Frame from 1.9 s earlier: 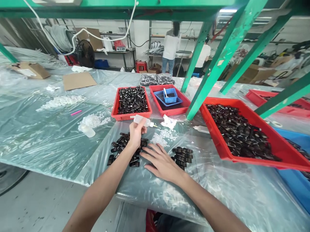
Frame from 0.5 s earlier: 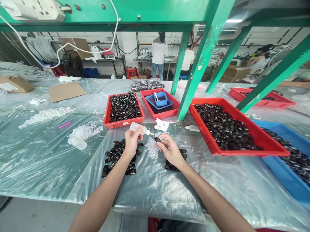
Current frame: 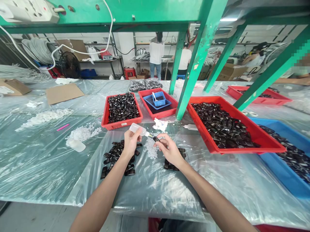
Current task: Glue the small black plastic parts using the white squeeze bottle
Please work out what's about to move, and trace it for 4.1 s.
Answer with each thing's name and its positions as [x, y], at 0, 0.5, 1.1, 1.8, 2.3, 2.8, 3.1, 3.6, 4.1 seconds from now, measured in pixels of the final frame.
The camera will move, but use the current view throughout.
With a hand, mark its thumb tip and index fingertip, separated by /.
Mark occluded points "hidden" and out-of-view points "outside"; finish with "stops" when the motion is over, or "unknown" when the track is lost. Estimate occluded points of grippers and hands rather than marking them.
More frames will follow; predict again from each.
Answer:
small black plastic parts: [155, 139] [155, 140] [155, 140] [155, 140] [155, 140] [155, 140] [155, 140] [156, 138] [163, 133]
left hand: [142, 127]/[142, 134] [143, 128]/[143, 134] [143, 128]/[144, 134] [142, 128]/[143, 133] [142, 128]/[143, 133] [142, 128]/[143, 133] [141, 128]/[142, 133] [139, 126]/[140, 131] [147, 133]/[140, 129]
right hand: [157, 141]/[157, 139] [157, 142]/[156, 140] [157, 142]/[156, 140] [156, 142]/[156, 138] [156, 143]/[155, 139] [156, 143]/[155, 139] [156, 143]/[155, 139] [157, 141]/[157, 137] [163, 135]/[164, 133]

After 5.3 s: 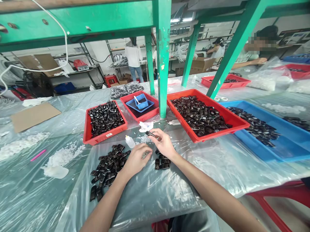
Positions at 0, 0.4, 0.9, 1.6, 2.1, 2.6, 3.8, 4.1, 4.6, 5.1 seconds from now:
small black plastic parts: [149, 133] [142, 141] [143, 141] [156, 131] [161, 148] [154, 140] [151, 143] [151, 144] [160, 146] [167, 145]
left hand: [150, 151]/[153, 153] [138, 139]/[137, 138] [140, 141]/[139, 139] [148, 147]/[150, 141] [150, 151]/[152, 148] [146, 144]/[148, 145] [145, 141]/[145, 142] [146, 142]/[144, 142] [147, 144]/[148, 142] [156, 154]/[160, 151]
right hand: [149, 136]/[149, 133] [142, 144]/[143, 141] [143, 144]/[143, 142] [153, 133]/[154, 131] [161, 152]/[159, 150] [151, 142]/[153, 140] [149, 145]/[150, 144] [147, 145]/[151, 145] [151, 138]/[156, 145] [164, 148]/[165, 148]

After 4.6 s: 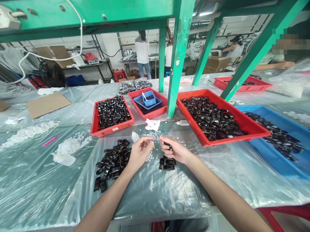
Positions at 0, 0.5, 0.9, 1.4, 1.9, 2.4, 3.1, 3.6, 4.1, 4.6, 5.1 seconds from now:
small black plastic parts: [167, 146] [173, 145] [169, 138] [160, 143] [161, 143] [161, 141] [166, 149] [179, 143] [165, 142] stops
left hand: [153, 142]/[154, 141] [161, 153]/[166, 151] [160, 152]/[162, 155] [152, 142]/[152, 142] [154, 142]/[154, 140] [155, 143]/[154, 136] [155, 144]/[156, 137] [157, 150]/[159, 149] [152, 142]/[153, 143] [155, 142]/[155, 144] [156, 143]/[155, 145]
right hand: [158, 137]/[163, 144] [170, 149]/[171, 148] [164, 140]/[168, 142] [157, 144]/[161, 145] [156, 145]/[160, 145] [156, 141]/[160, 144] [158, 137]/[159, 144] [175, 148]/[179, 147] [159, 145]/[162, 144] [157, 146]/[160, 145] [157, 146]/[160, 145]

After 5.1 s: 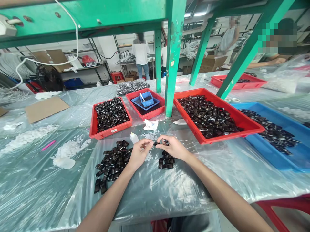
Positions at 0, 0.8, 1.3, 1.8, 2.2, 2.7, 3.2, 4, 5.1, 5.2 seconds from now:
small black plastic parts: [161, 142] [160, 141] [168, 137] [168, 146] [161, 142] [162, 143] [160, 144] [162, 141] [162, 151] [163, 153]
left hand: [154, 143]/[153, 144] [153, 143]/[154, 141] [152, 143]/[154, 143] [152, 149]/[155, 150] [149, 143]/[152, 143] [152, 142]/[152, 142] [151, 141]/[151, 140] [153, 143]/[152, 138] [154, 144]/[153, 144] [156, 145]/[155, 146]
right hand: [155, 146]/[158, 145] [155, 138]/[159, 143] [158, 140]/[163, 142] [165, 150]/[166, 148] [157, 146]/[161, 144] [156, 145]/[159, 144] [155, 147]/[157, 146] [156, 143]/[160, 142] [156, 134]/[154, 149] [156, 134]/[153, 152]

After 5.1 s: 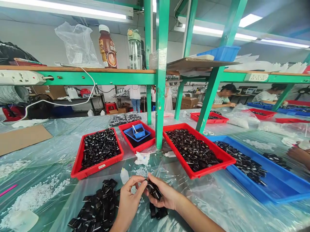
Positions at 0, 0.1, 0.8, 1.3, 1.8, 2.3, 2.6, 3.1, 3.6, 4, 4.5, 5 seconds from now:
small black plastic parts: [154, 189] [154, 192] [165, 175] [168, 185] [170, 181] [158, 177] [157, 176] [154, 177] [153, 180] [154, 179] [153, 186] [165, 177]
left hand: [145, 180]/[144, 181] [147, 182]/[146, 183] [143, 182]/[145, 182] [139, 187]/[143, 188] [141, 186]/[143, 189] [142, 187]/[144, 189] [143, 187]/[146, 188] [142, 179]/[144, 181] [144, 177]/[145, 180] [145, 179]/[147, 179] [143, 179]/[144, 177] [144, 184]/[146, 185]
right hand: [147, 169]/[145, 187] [147, 169]/[144, 192] [156, 180]/[159, 182] [167, 196]/[165, 190] [169, 189]/[168, 186] [153, 182]/[155, 180] [151, 180]/[153, 178] [148, 181]/[151, 180] [146, 182]/[149, 183] [147, 181]/[150, 181] [146, 171]/[146, 183] [157, 184]/[161, 184]

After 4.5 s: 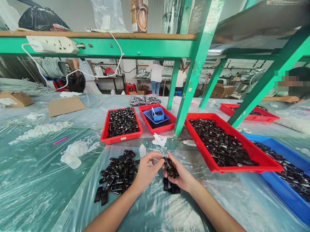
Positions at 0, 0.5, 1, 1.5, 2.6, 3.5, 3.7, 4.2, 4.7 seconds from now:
small black plastic parts: [170, 168] [185, 163] [186, 176] [177, 160] [173, 162] [172, 168] [185, 166] [180, 174] [176, 165]
left hand: [162, 159]/[162, 157] [161, 163]/[162, 164] [160, 166]/[162, 164] [160, 160]/[161, 161] [163, 157]/[162, 157] [159, 156]/[161, 154] [159, 159]/[161, 160] [159, 172]/[159, 173] [161, 163]/[161, 164]
right hand: [165, 152]/[164, 163] [175, 167]/[178, 168] [182, 183]/[183, 180] [170, 161]/[173, 161] [164, 165]/[167, 161] [166, 155]/[165, 161] [174, 159]/[178, 165] [173, 180]/[174, 177] [167, 169]/[171, 168]

